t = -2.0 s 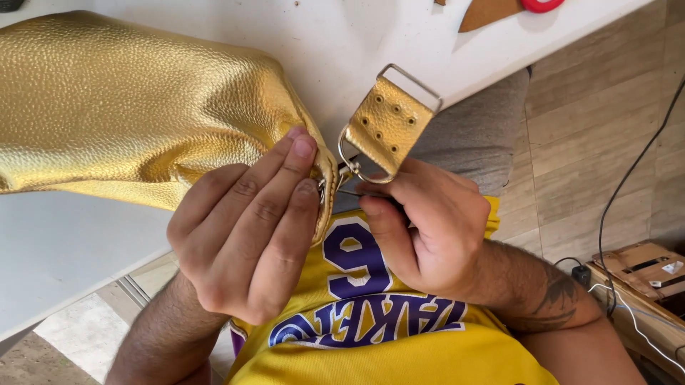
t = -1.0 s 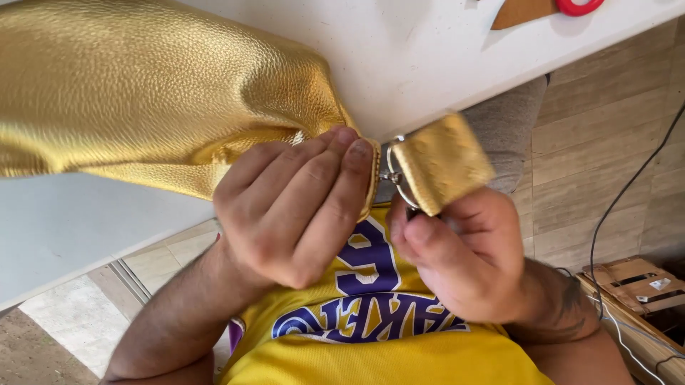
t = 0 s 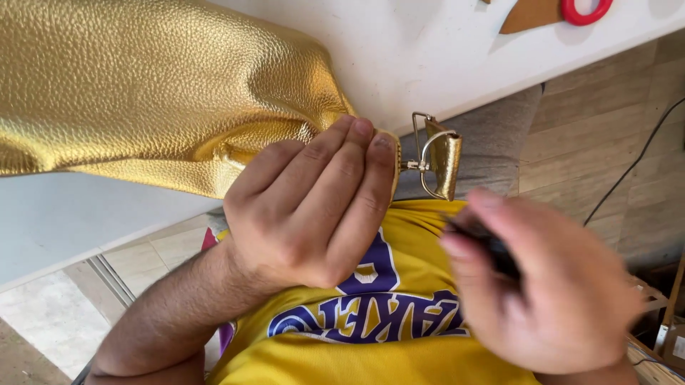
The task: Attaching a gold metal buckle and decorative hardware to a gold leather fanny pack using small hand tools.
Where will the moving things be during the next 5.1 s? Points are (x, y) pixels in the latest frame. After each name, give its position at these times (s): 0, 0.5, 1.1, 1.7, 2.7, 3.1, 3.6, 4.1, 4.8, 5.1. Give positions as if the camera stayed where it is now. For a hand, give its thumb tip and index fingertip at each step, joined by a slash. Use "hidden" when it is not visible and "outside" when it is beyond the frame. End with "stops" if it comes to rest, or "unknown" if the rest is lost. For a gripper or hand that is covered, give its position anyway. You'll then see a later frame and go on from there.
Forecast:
gold leather fanny pack: (161, 94) (172, 99) (180, 112) (182, 119) (191, 113) (197, 117) (186, 116) (193, 86) (176, 85) (169, 83)
metal clasp buckle with gold leather tab: (441, 158) (443, 118) (437, 127) (434, 133) (413, 149) (410, 150) (418, 145) (428, 163) (462, 200) (449, 205)
black thread snips: (487, 244) (446, 200) (449, 200) (446, 204) (440, 203) (441, 201) (439, 199) (556, 229) (498, 276) (468, 275)
left hand: (386, 147)/(383, 147) (390, 159)/(388, 150) (399, 178)/(398, 166) (401, 180)/(397, 170) (376, 216)/(380, 180) (381, 221)/(383, 184) (378, 214)/(375, 226) (369, 204)/(362, 206) (373, 213)/(367, 210) (378, 207)/(372, 199)
right hand: (450, 243)/(473, 194) (422, 186)/(463, 157) (429, 195)/(469, 167) (428, 202)/(461, 166) (417, 214)/(437, 155) (417, 209)/(426, 148) (418, 205)/(442, 140) (480, 201)/(532, 221) (425, 209)/(474, 252) (421, 202)/(458, 238)

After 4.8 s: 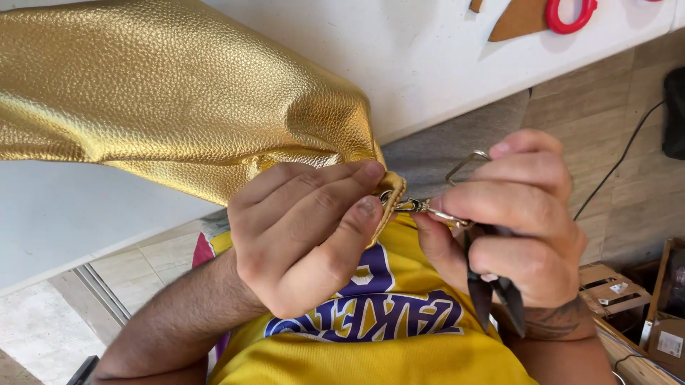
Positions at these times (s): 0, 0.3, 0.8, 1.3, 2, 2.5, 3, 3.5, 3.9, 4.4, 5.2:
gold leather fanny pack: (180, 94) (174, 91) (168, 79) (152, 82) (185, 65) outside (81, 28) stops
metal clasp buckle with gold leather tab: (455, 203) (442, 208) (438, 209) (457, 214) (473, 154) (476, 122) (487, 163) (446, 204) (458, 220) (471, 236) (448, 261)
black thread snips: (490, 276) (462, 277) (437, 300) (499, 292) (549, 150) (546, 89) (547, 120) (501, 147) (527, 180) (520, 177) (493, 201)
left hand: (369, 216)/(364, 213) (374, 211)/(369, 203) (390, 212)/(380, 189) (411, 227)/(432, 197) (421, 157)/(422, 156) (299, 79)/(305, 68) (410, 162)/(408, 82) (437, 140)/(450, 142) (426, 132)/(455, 175) (463, 163)/(460, 212) (443, 199)/(408, 214)
right hand: (419, 212)/(467, 253) (415, 205)/(452, 240) (416, 223)/(440, 252) (451, 228)/(471, 234) (435, 178)/(504, 160) (488, 101)/(511, 98) (509, 126)/(508, 135) (452, 170)/(456, 171) (464, 191)/(479, 173) (462, 193)/(475, 176) (449, 205)/(440, 204)

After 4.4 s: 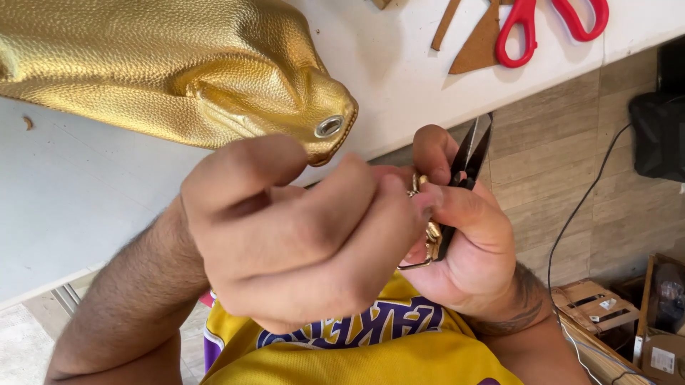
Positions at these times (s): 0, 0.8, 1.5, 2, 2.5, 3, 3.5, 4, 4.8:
metal clasp buckle with gold leather tab: (428, 230) (409, 250) (367, 146) (339, 161) (371, 183) (373, 199) (358, 211) (362, 210) (351, 216)
black thread snips: (462, 180) (437, 197) (504, 110) (442, 26) stops
left hand: (409, 165)/(410, 204) (398, 195)/(373, 209) (331, 85)/(347, 52) (332, 106)/(346, 44) (379, 148)/(404, 117) (366, 163)/(381, 136) (353, 142)/(385, 170) (350, 150)/(387, 167) (351, 168)/(374, 158)
right hand: (424, 196)/(438, 184) (411, 206)/(405, 207) (451, 90)/(457, 87) (465, 34)/(467, 10) (385, 176)/(402, 142) (374, 198)/(389, 158) (388, 191)/(365, 158) (394, 185)/(380, 163) (368, 201)/(374, 162)

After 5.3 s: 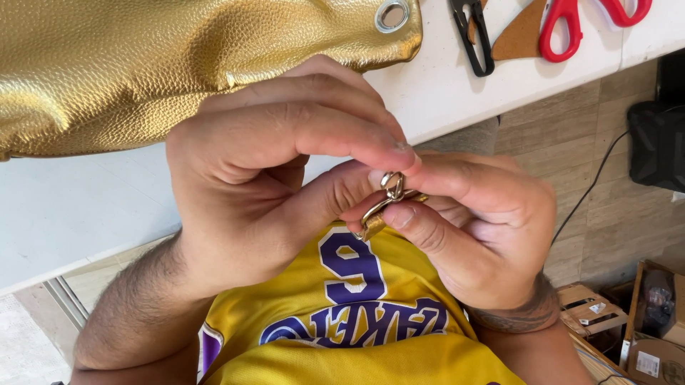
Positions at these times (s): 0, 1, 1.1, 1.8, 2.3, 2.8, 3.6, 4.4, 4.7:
metal clasp buckle with gold leather tab: (383, 210) (427, 234) (426, 236) (399, 213) (392, 212) (393, 215) (402, 226) (404, 221) (400, 221)
left hand: (394, 169)/(407, 154) (363, 158)/(408, 164) (365, 164)/(409, 164) (353, 184)/(394, 158) (391, 153)/(397, 153) (392, 168)/(408, 174) (403, 173)/(411, 181) (383, 193)/(397, 168) (379, 201)/(394, 178)
right hand: (389, 213)/(395, 170) (425, 182)/(388, 165) (424, 188)/(384, 168) (418, 195)/(386, 167) (421, 190)/(398, 165) (409, 183)/(395, 186) (409, 194)/(405, 203) (419, 186)/(395, 177) (418, 192)/(406, 182)

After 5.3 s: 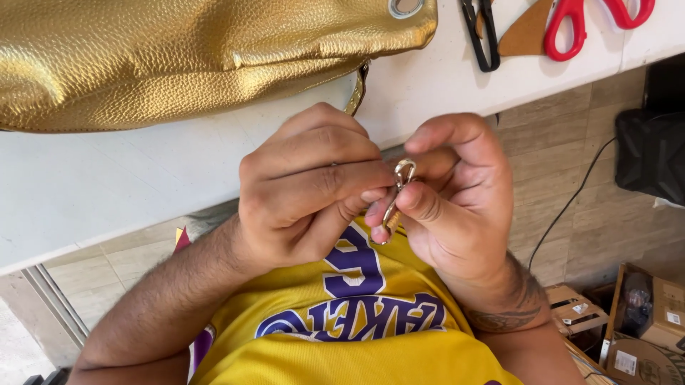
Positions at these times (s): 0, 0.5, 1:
gold leather fanny pack: (187, 45) (187, 45) (161, 1)
metal clasp buckle with gold leather tab: (393, 209) (423, 124) (420, 134)
left hand: (372, 189)/(396, 173) (417, 96)/outside (367, 96)/(363, 73)
right hand: (405, 193)/(419, 151) (447, 106)/(455, 97) (430, 121)/(437, 110)

